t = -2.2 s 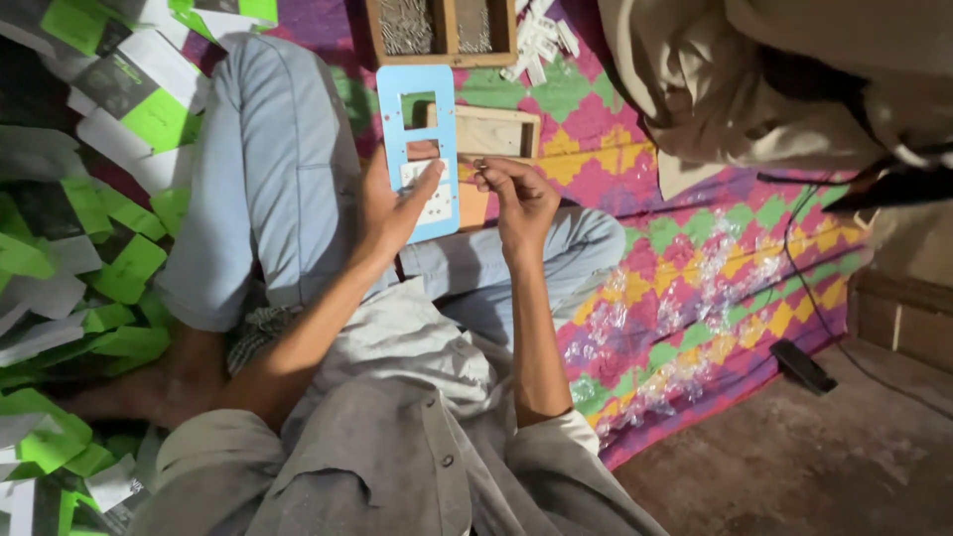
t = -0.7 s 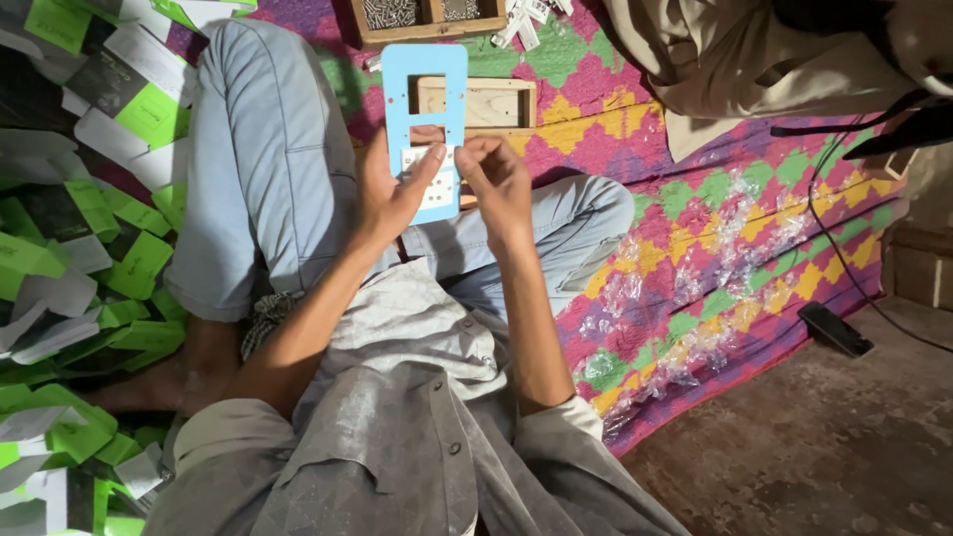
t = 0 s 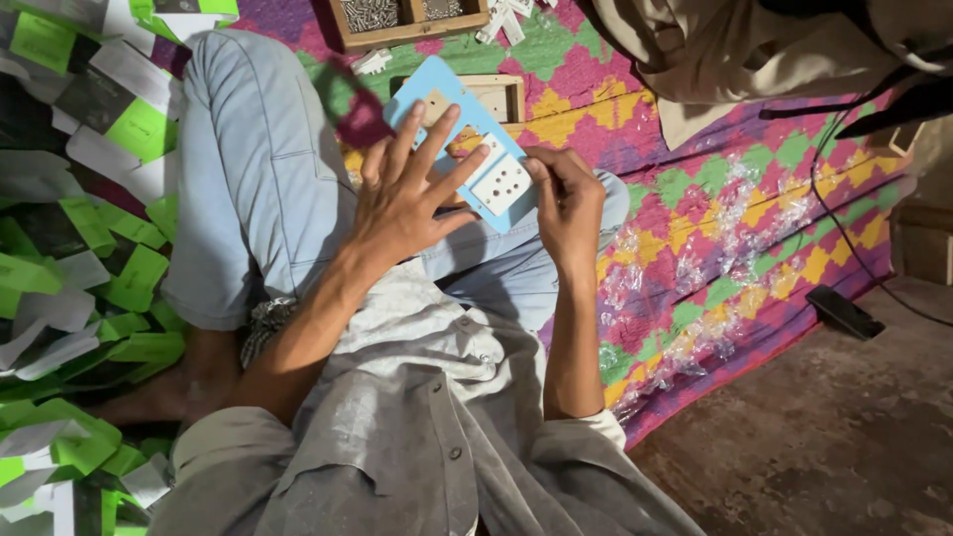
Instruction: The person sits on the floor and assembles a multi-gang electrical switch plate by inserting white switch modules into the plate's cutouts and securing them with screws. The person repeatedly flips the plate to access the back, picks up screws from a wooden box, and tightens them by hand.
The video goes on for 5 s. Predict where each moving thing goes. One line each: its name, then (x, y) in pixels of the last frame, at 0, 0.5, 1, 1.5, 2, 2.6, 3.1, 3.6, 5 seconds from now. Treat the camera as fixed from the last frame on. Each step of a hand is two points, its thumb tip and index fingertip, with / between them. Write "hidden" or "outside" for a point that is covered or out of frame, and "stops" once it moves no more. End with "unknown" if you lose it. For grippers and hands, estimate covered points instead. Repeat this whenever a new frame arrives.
blue and cream switch plate: (463, 144) (467, 187) (391, 126) (383, 125) (380, 124) (381, 121) (381, 119) (384, 115) (389, 120)
small metal nut: hidden hidden hidden hidden hidden hidden hidden (467, 80) (415, 118)
left hand: (475, 223)/(484, 151) (484, 234)/(480, 169) (376, 125)/(400, 120) (335, 115)/(404, 98) (333, 113)/(400, 95) (332, 110)/(398, 93) (334, 106)/(404, 95) (338, 97)/(402, 89) (345, 96)/(404, 98)
right hand: (533, 162)/(529, 153) (526, 163)/(516, 157) (457, 4)/outside outside outside/(461, 0) (470, 5)/(470, 1) (457, 15)/(465, 4) (473, 69)/(473, 56) (421, 120)/(422, 110)

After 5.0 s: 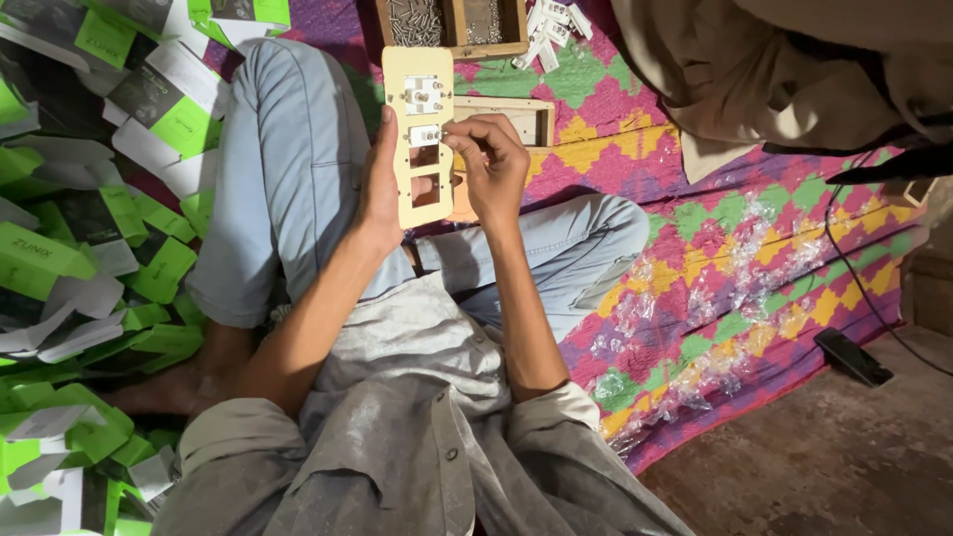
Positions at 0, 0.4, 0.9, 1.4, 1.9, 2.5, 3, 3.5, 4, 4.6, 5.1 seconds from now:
right hand: (450, 137)/(452, 128) (449, 137)/(452, 128) (450, 139)/(452, 126) (450, 140)/(451, 125) (449, 140)/(448, 125) (449, 140)/(463, 135) (451, 148)/(452, 129) (448, 151)/(460, 137) (435, 183)/(459, 144) (433, 178)/(456, 150) (431, 176)/(458, 154)

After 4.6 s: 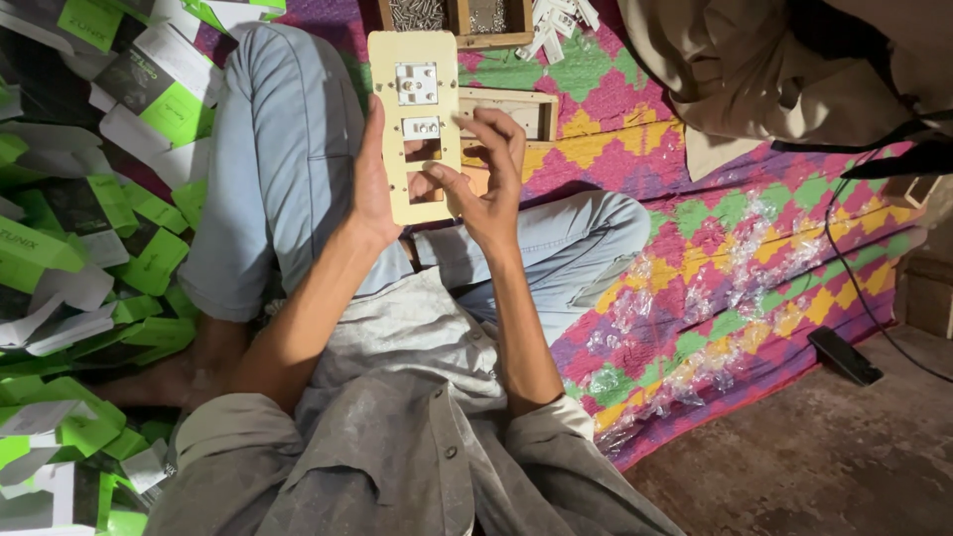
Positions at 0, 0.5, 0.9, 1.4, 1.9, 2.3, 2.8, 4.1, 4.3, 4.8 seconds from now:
blue and cream switch plate: (417, 128) (416, 127) (418, 125) (417, 127) (416, 127) (461, 120) (451, 149) (462, 153) (465, 150) (455, 140)
white switch module: hidden hidden hidden hidden hidden hidden hidden (566, 43) (582, 50) (530, 147)
left hand: (368, 100)/(436, 111) (368, 103)/(439, 113) (367, 103)/(439, 111) (367, 102)/(443, 115) (370, 102)/(446, 113) (437, 137)/(418, 112) (464, 157)/(430, 119) (437, 157)/(415, 123) (440, 156)/(425, 120) (433, 148)/(411, 116)
right hand: (433, 170)/(457, 142) (430, 168)/(459, 146) (431, 171)/(458, 132) (433, 168)/(460, 137) (429, 169)/(460, 151) (456, 178)/(469, 144) (469, 196)/(470, 166) (545, 45)/(561, 12) (566, 52)/(594, 31) (522, 169)/(546, 139)

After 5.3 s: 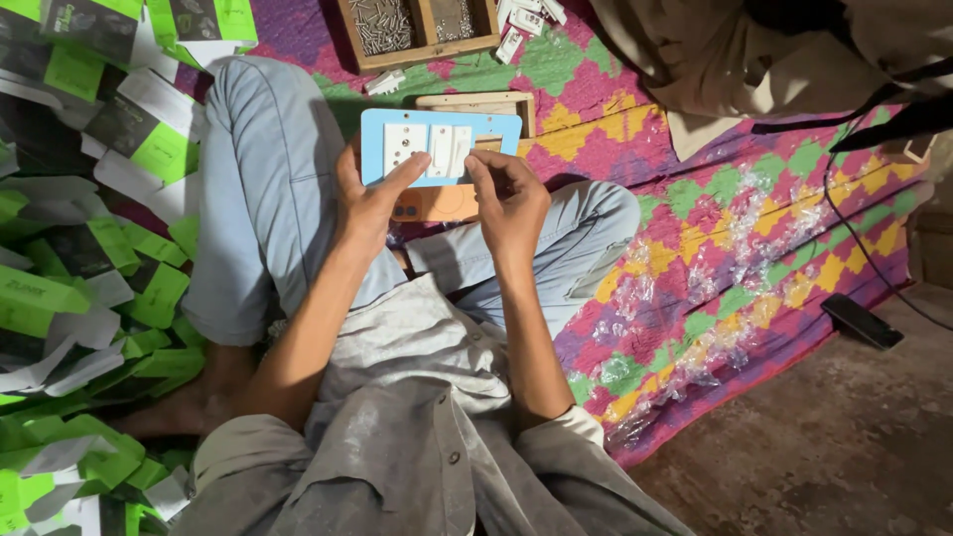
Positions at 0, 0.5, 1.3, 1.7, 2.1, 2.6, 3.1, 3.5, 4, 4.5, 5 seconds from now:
blue and cream switch plate: (441, 149) (444, 149) (463, 169) (461, 163) (460, 161) (456, 165) (456, 162) (455, 152) stops
white switch module: (460, 152) (463, 151) (483, 170) hidden hidden hidden hidden (475, 157) (468, 154) (467, 153) (476, 160)
small metal screw: hidden hidden hidden hidden hidden hidden hidden (497, 94) (476, 137) (473, 138) hidden
left hand: (423, 162)/(402, 135) (425, 159)/(403, 133) (458, 170)/(441, 142) (459, 163)/(445, 136) (456, 164)/(441, 137) (455, 165)/(441, 137) (452, 160)/(439, 133) (441, 162)/(428, 136) (434, 160)/(413, 130) (439, 162)/(403, 133) (440, 168)/(421, 136)
right hand: (472, 160)/(477, 154) (471, 144)/(483, 127) (386, 5)/(379, 2) (387, 6)/outside (389, 0)/outside (407, 10)/outside (391, 0)/outside (501, 98)/(504, 79) (487, 142)/(493, 117) (480, 140)/(488, 124) (487, 148)/(484, 121)

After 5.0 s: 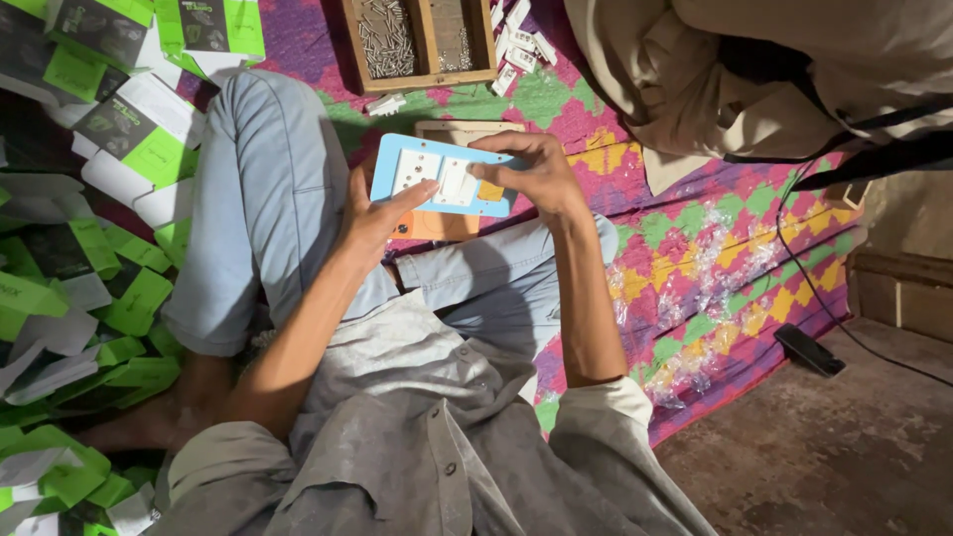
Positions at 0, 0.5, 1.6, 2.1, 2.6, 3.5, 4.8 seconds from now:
blue and cream switch plate: (445, 176) (443, 179) (457, 190) (464, 190) (388, 151) (393, 145) (402, 143)
white switch module: (466, 183) (464, 186) (470, 192) (461, 193) (389, 147) (395, 143) (404, 138)
left hand: (431, 189)/(412, 157) (432, 191)/(424, 168) (474, 236)/(464, 171) (479, 237)/(448, 169) (349, 146)/(404, 133) (353, 139)/(414, 140) (363, 130)/(411, 133)
right hand: (478, 173)/(476, 147) (477, 179)/(475, 156) (540, 168)/(518, 178) (537, 133)/(512, 159) (463, 59)/(444, 40) (474, 61)/(472, 57) (427, 146)/(425, 133)

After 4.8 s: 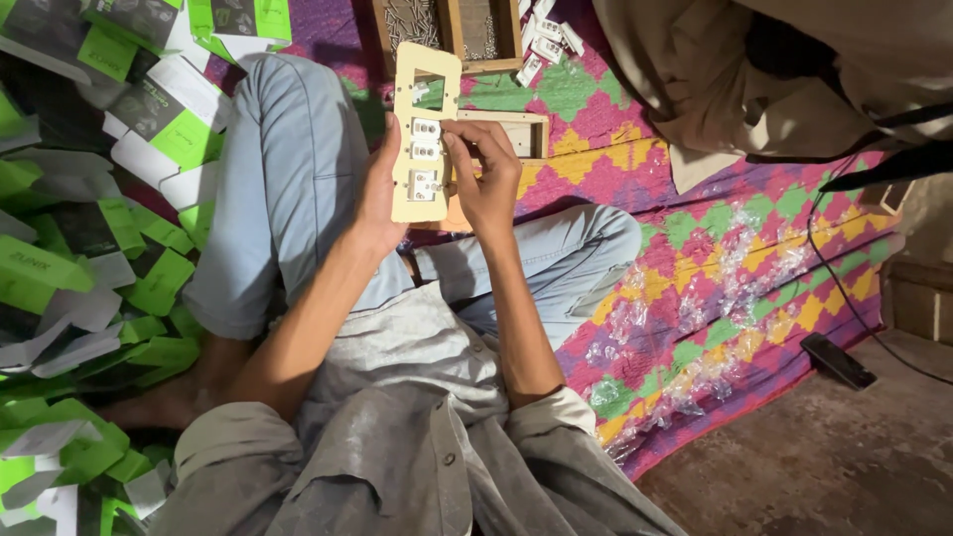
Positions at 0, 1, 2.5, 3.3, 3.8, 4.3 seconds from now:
blue and cream switch plate: (424, 132) (428, 136) (412, 129) (413, 126) (437, 151) (423, 159)
white switch module: (426, 128) (430, 135) (415, 126) (415, 123) (440, 150) (423, 155)
left hand: (386, 119)/(434, 123) (391, 124)/(436, 128) (369, 116)/(425, 117) (376, 122)/(430, 124) (448, 159)/(429, 130) (440, 157)/(431, 142)
right hand: (449, 137)/(448, 123) (444, 135)/(460, 139) (420, 186)/(446, 133) (428, 188)/(454, 134) (454, 195)/(463, 153) (478, 142)/(477, 136)

